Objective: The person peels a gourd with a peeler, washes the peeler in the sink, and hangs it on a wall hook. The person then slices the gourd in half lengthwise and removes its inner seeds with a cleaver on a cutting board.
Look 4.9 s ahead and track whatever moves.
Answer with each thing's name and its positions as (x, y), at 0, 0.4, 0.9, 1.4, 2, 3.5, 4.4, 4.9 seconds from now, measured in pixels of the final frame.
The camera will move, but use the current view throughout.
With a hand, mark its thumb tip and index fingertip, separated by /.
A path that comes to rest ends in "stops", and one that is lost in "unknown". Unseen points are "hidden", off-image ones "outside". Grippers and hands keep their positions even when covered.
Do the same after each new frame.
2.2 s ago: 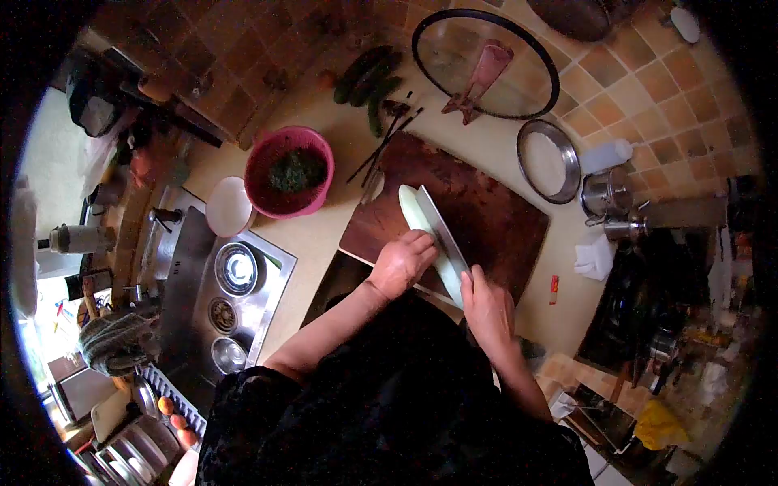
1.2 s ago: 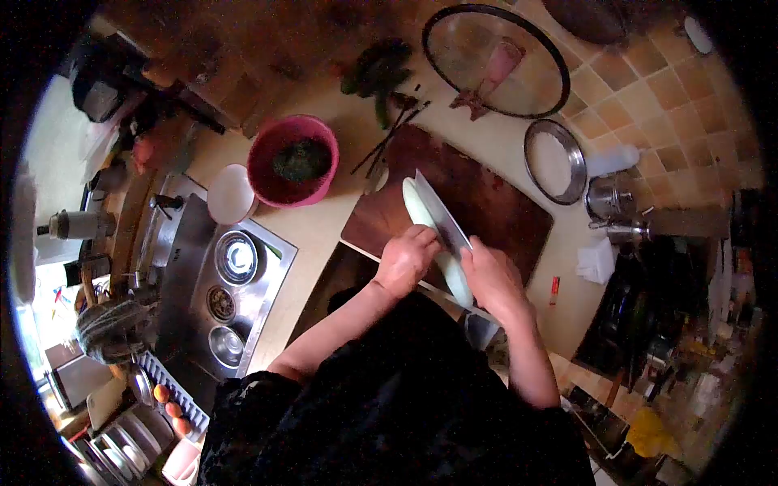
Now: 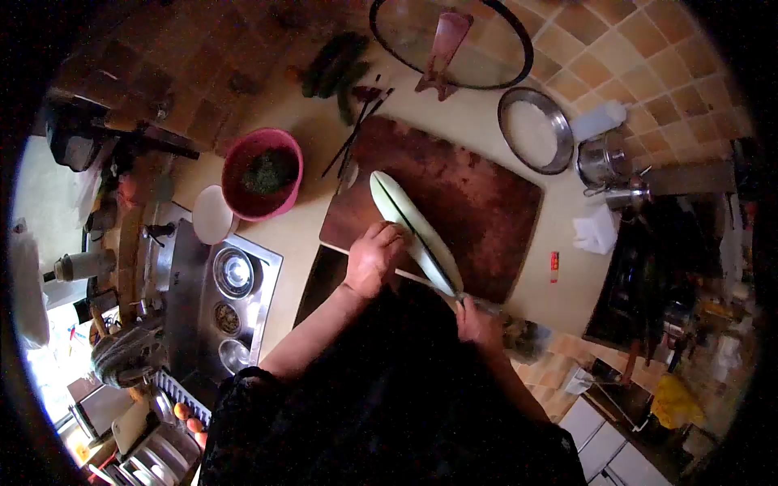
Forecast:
steel cleaver: (433, 258) (442, 264) (397, 211) (441, 253) (482, 243) (433, 190) (436, 191) (438, 196)
peeled gourd half: (410, 238) (409, 242) (401, 235) (401, 241) (413, 233) (403, 223) stops
peeled gourd half: (423, 227) (425, 233) (418, 226) (433, 215) (458, 195) stops
left hand: (399, 252)/(407, 238) (395, 253)/(400, 244) (400, 252)/(402, 244) (391, 255)/(385, 249) (398, 233)/(385, 222) (388, 219)/(378, 194) stops
right hand: (460, 302)/(468, 301) (468, 299)/(475, 301) (423, 255)/(429, 249) (460, 291)/(470, 286) (504, 280)/(510, 279) (456, 207)/(458, 217) (458, 206)/(461, 215) (463, 212)/(467, 221)

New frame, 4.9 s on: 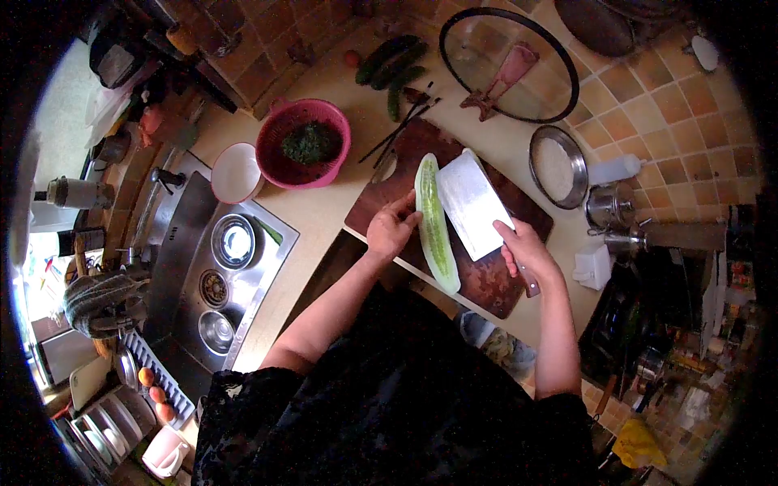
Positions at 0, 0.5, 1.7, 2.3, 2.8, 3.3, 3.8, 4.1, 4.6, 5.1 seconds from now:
steel cleaver: (474, 204) (479, 216) (488, 250) (485, 239) (489, 257) (495, 285) (515, 287) (523, 295) (518, 268) (489, 218)
left hand: (419, 216)/(413, 192) (420, 216)/(413, 193) (422, 216)/(416, 192) (422, 217)/(416, 194) (423, 216)/(415, 193) (423, 216)/(417, 193) (426, 228)/(453, 218) (424, 227)/(442, 221) (443, 226)/(420, 206) (433, 219)/(423, 214)
right hand: (496, 223)/(495, 232) (502, 229)/(503, 241) (515, 265)/(522, 278) (511, 257)/(512, 267) (516, 273)/(520, 284) (523, 297)/(529, 308) (536, 314)/(531, 323) (536, 326)/(530, 331) (525, 302)/(516, 303) (509, 246)/(505, 253)

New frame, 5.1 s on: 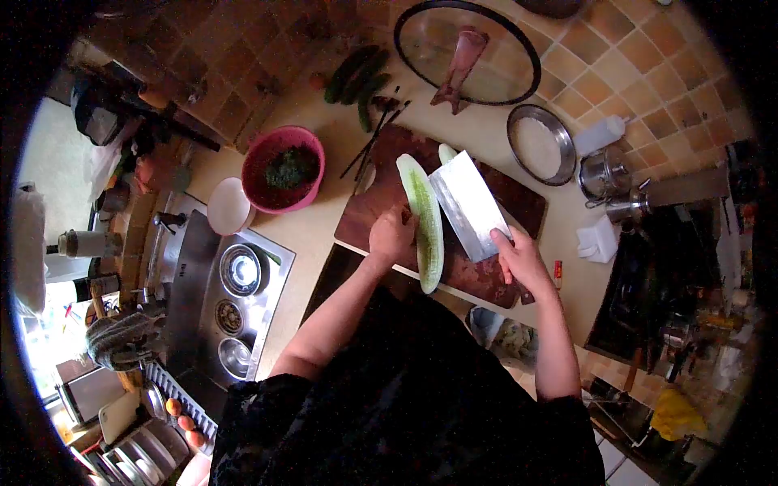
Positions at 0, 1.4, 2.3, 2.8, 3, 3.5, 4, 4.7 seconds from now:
steel cleaver: (469, 208) (458, 184) (456, 183) (461, 191) (464, 197) (469, 212) (473, 236) (479, 258)
right hand: (494, 233)/(493, 241) (485, 199)/(493, 209) (483, 194)/(492, 201) (490, 199)/(500, 206) (492, 207)/(498, 214) (493, 226)/(499, 238) (493, 256)/(500, 267) (498, 279)/(502, 291)

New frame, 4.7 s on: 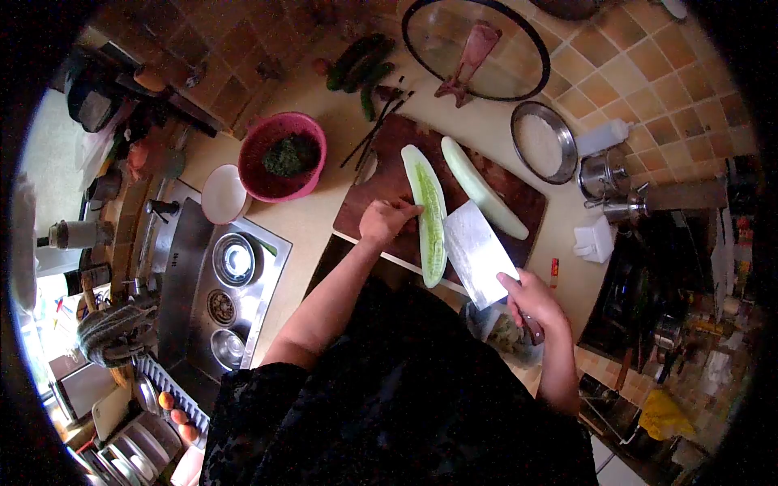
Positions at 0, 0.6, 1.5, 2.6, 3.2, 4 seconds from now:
steel cleaver: (481, 254) (482, 279) (489, 277) (491, 263) (493, 260) (486, 254)
left hand: (419, 209)/(413, 217) (420, 211)/(411, 212) (439, 220)/(443, 215) (426, 222)/(439, 213) (429, 230)/(435, 200) (426, 229)/(430, 205)
right hand: (500, 276)/(503, 288) (503, 299)/(505, 310) (510, 303)/(507, 309) (507, 285)/(513, 285) (507, 289)/(520, 294) (507, 277)/(524, 278)

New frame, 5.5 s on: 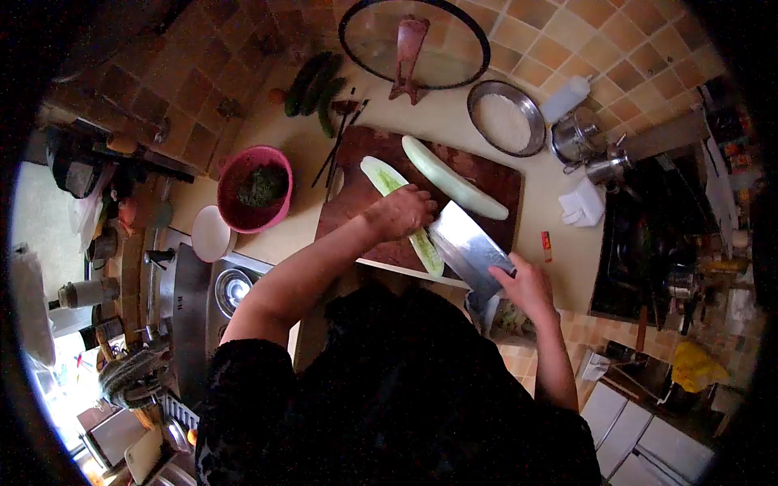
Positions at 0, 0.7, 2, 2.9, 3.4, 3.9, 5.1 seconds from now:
steel cleaver: (472, 249) (471, 250) (469, 256) (472, 276) (468, 274) (467, 266) (496, 281)
strip of gourd seed pulp: hidden hidden hidden (426, 247) (424, 249) (427, 249) (486, 246)
left hand: (421, 223)/(426, 219) (414, 228)/(425, 223) (415, 230)/(419, 224) (411, 247)/(418, 236) (415, 253)/(413, 237) (420, 250)/(425, 236) (479, 252)/(481, 236)
right hand: (493, 269)/(509, 266) (493, 270)/(513, 265) (491, 277)/(510, 275) (486, 298)/(497, 296) (485, 300)/(498, 302) (481, 289)/(492, 291) (507, 315)/(507, 318)

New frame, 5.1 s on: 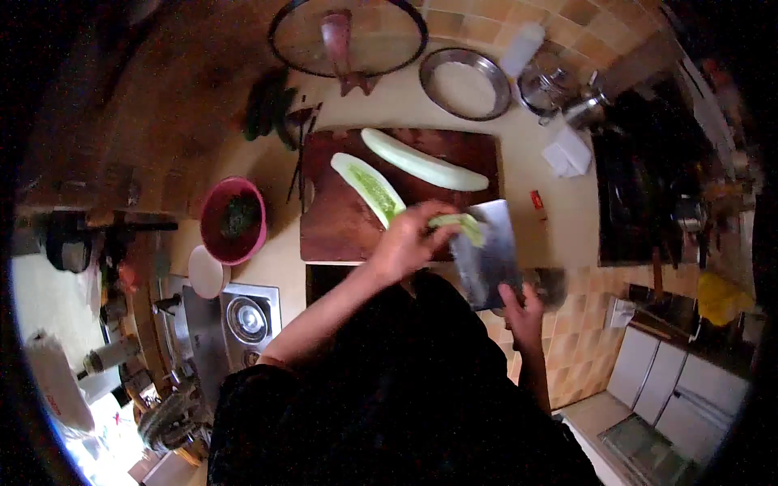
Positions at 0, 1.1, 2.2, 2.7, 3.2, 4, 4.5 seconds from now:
steel cleaver: (486, 255) (511, 241) (405, 185) (392, 175) (379, 163) (420, 198) (405, 209)
peeled gourd half: (383, 203) (387, 206) (370, 204) (370, 204) (365, 206) (368, 205) (375, 200)
left hand: (454, 233)/(454, 215) (385, 216)/(365, 208) (357, 190)/(356, 196) (358, 190)/(356, 194) (355, 191)/(354, 195) (356, 190)/(355, 194) (364, 186)/(365, 190)
right hand: (505, 289)/(507, 292) (517, 278)/(519, 281) (433, 206)/(449, 204) (424, 188)/(439, 187) (406, 161)/(426, 156) (445, 191)/(465, 185) (433, 257)/(439, 233)

